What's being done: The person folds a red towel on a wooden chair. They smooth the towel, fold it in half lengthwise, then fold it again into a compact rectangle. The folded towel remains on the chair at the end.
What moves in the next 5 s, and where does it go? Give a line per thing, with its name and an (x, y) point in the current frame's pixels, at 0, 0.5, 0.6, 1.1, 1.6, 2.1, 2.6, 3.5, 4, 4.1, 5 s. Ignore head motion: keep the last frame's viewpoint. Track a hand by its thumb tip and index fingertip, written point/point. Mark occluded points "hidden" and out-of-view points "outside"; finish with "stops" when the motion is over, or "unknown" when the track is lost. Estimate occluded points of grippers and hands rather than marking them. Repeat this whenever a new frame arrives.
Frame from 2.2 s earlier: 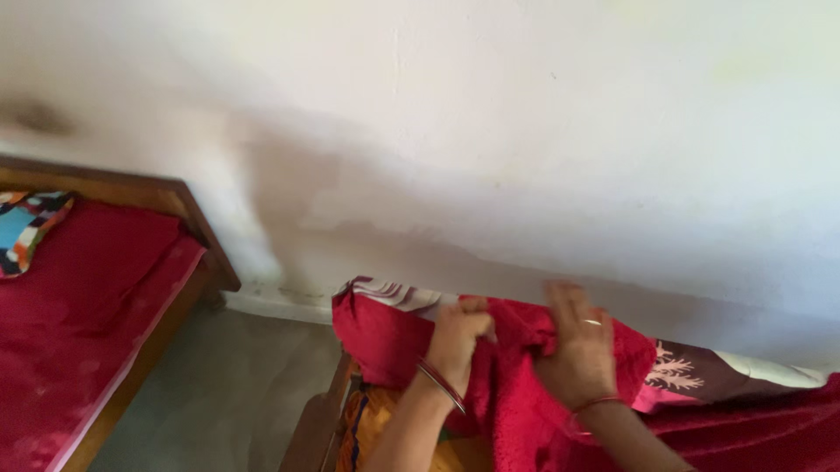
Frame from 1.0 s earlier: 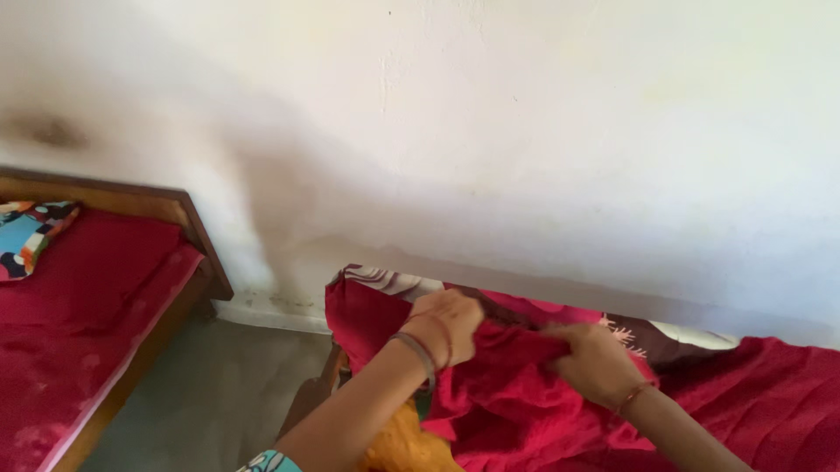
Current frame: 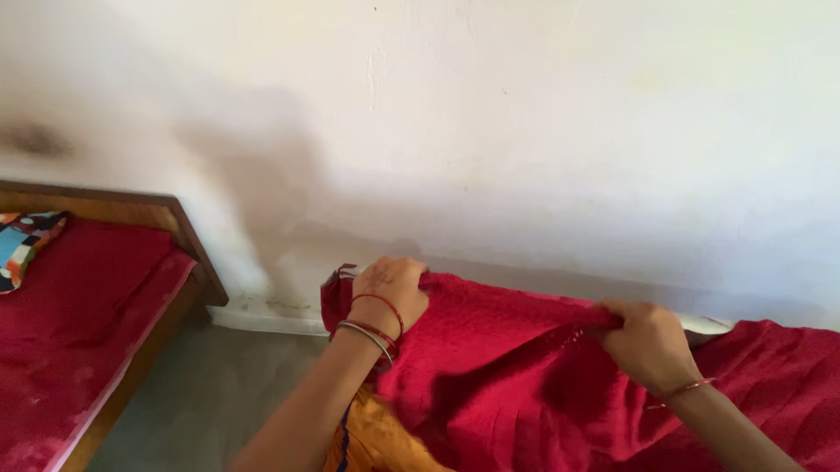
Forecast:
red textured towel: (525, 380) (539, 391) (524, 384) (548, 395) (543, 368) (547, 401) (545, 387) (552, 429) (532, 390) (572, 369) (530, 401)
left hand: (419, 285)/(427, 268) (484, 300)/(464, 291) (454, 288)/(445, 277) (466, 313)/(467, 303) (428, 292)/(438, 271) (464, 329)/(455, 311) (462, 331)/(467, 313) (556, 390)/(529, 334) (471, 316)/(462, 294) (462, 304)/(448, 277) (512, 396)/(511, 336)
right hand: (583, 317)/(582, 302) (566, 365)/(560, 351) (579, 382)/(587, 365) (593, 340)/(581, 313) (603, 311)/(607, 301) (576, 389)/(581, 374) (602, 385)/(596, 376) (561, 368)/(542, 350) (630, 417)/(623, 398) (716, 375)/(702, 334) (543, 378)/(534, 361)

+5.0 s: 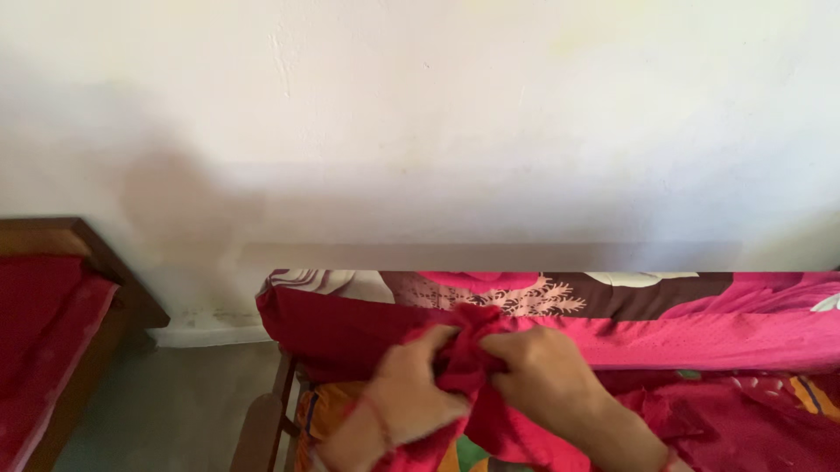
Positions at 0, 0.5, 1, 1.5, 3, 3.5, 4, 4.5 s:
red textured towel: (486, 400) (474, 399) (497, 409) (494, 413) (506, 359) (489, 374) (532, 366) (581, 377)
left hand: (466, 399)/(460, 334) (448, 353)/(440, 336) (432, 381)/(412, 345) (486, 389)/(481, 363) (468, 391)/(462, 323) (454, 337)/(452, 302) (525, 399)/(508, 326) (526, 380)/(514, 320)
right hand: (498, 373)/(487, 356) (527, 391)/(517, 368) (576, 352)/(565, 326) (506, 388)/(488, 328) (571, 376)/(574, 319) (584, 374)/(550, 335) (542, 373)/(549, 315) (596, 381)/(608, 329)

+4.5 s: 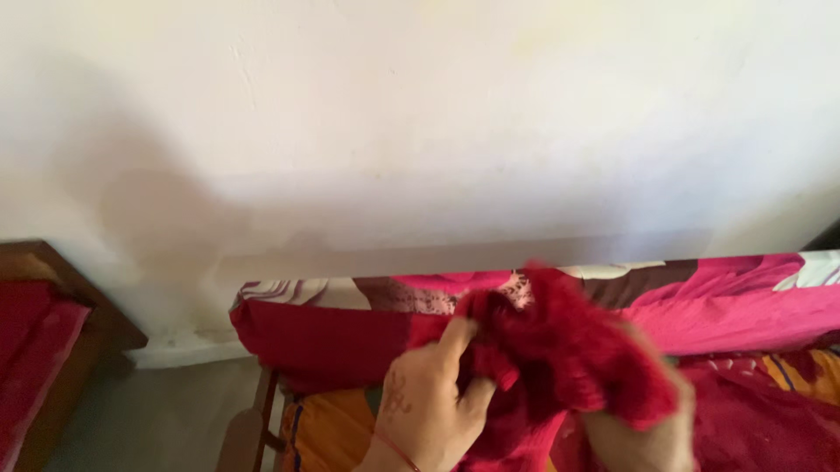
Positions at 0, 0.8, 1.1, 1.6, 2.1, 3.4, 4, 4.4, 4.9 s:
red textured towel: (545, 367) (586, 400) (488, 422) (437, 416) (422, 405) (360, 309) (355, 336) (354, 332) (358, 342)
left hand: (493, 374)/(480, 316) (503, 411)/(494, 354) (473, 398)/(464, 350) (360, 396)/(377, 369) (320, 424)/(335, 403) (250, 248)/(251, 231) (285, 325)/(262, 288) (279, 330)/(260, 298) (277, 306)/(274, 279)
right hand: (561, 370)/(568, 319) (661, 348)/(668, 274) (499, 388)/(493, 372) (525, 426)/(520, 394) (505, 400)/(487, 370) (438, 253)/(442, 223) (384, 309)/(381, 302) (375, 287)/(374, 284) (370, 278)/(370, 275)

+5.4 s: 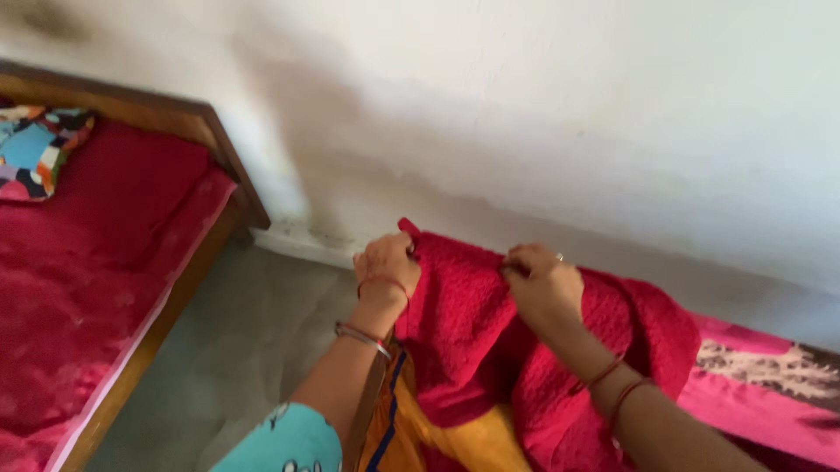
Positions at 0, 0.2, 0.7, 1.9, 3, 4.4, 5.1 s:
red textured towel: (512, 354) (521, 340) (526, 349) (559, 334) (567, 338) (600, 340) (594, 349)
left hand: (406, 253)/(409, 247) (407, 217)/(408, 207) (487, 266)/(496, 220) (554, 304)/(553, 236) (663, 277)/(662, 260) (561, 291)/(574, 265) (496, 261)/(498, 256)
right hand: (508, 269)/(507, 263) (516, 242)/(521, 232) (509, 246)/(509, 230) (600, 297)/(594, 251) (710, 269)/(708, 243) (616, 320)/(634, 273) (629, 254)/(626, 248)

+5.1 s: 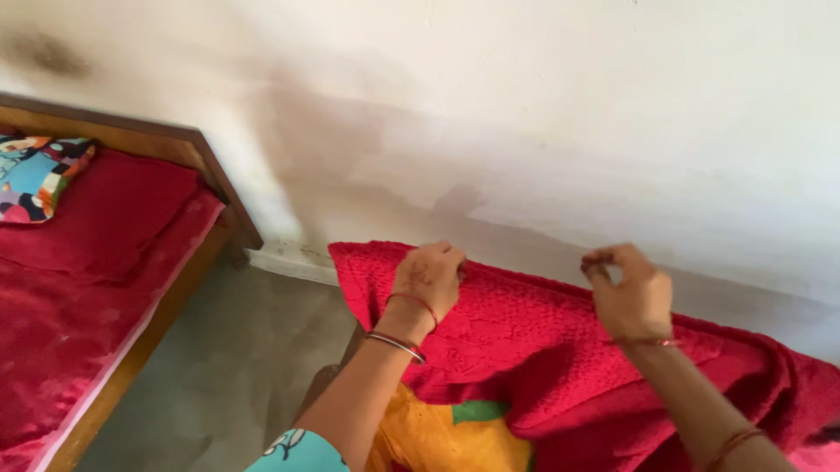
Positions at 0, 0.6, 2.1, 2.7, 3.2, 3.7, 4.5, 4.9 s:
red textured towel: (551, 361) (537, 352) (558, 346) (610, 330) (600, 346) (596, 341) (597, 329) (586, 336)
left hand: (455, 273)/(457, 268) (383, 265)/(389, 249) (655, 370)/(682, 310) (723, 364)/(757, 296) (712, 345)/(720, 302) (693, 321)/(694, 296) (680, 300)/(676, 271) (685, 310)/(681, 283)
right hand: (582, 264)/(579, 258) (491, 275)/(489, 272) (698, 362)/(735, 306) (791, 311)/(795, 293) (748, 340)/(744, 309) (739, 354)/(749, 308) (711, 340)/(731, 287) (706, 345)/(739, 290)

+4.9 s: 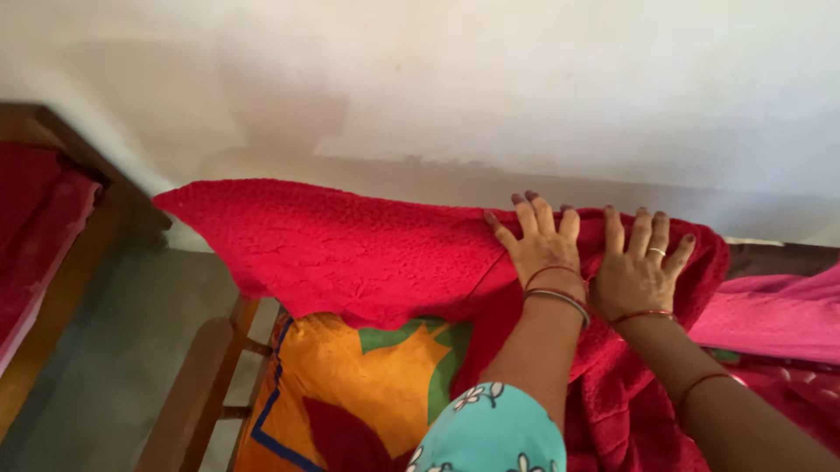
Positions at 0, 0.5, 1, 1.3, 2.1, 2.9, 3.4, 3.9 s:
red textured towel: (479, 275) (475, 254) (495, 254) (509, 262) (529, 277) (545, 268) (538, 268) (559, 268)
left hand: (563, 232)/(560, 206) (549, 264)/(529, 197) (597, 276)/(574, 216) (635, 293)/(615, 211) (666, 294)/(641, 204) (694, 282)/(701, 210) (701, 284)/(705, 215) (699, 290)/(712, 208)
right hand: (593, 264)/(615, 203) (614, 250)/(591, 197) (619, 271)/(608, 223) (656, 279)/(655, 240) (728, 211)/(716, 183) (739, 274)/(746, 221) (692, 278)/(701, 269) (747, 261)/(737, 231)

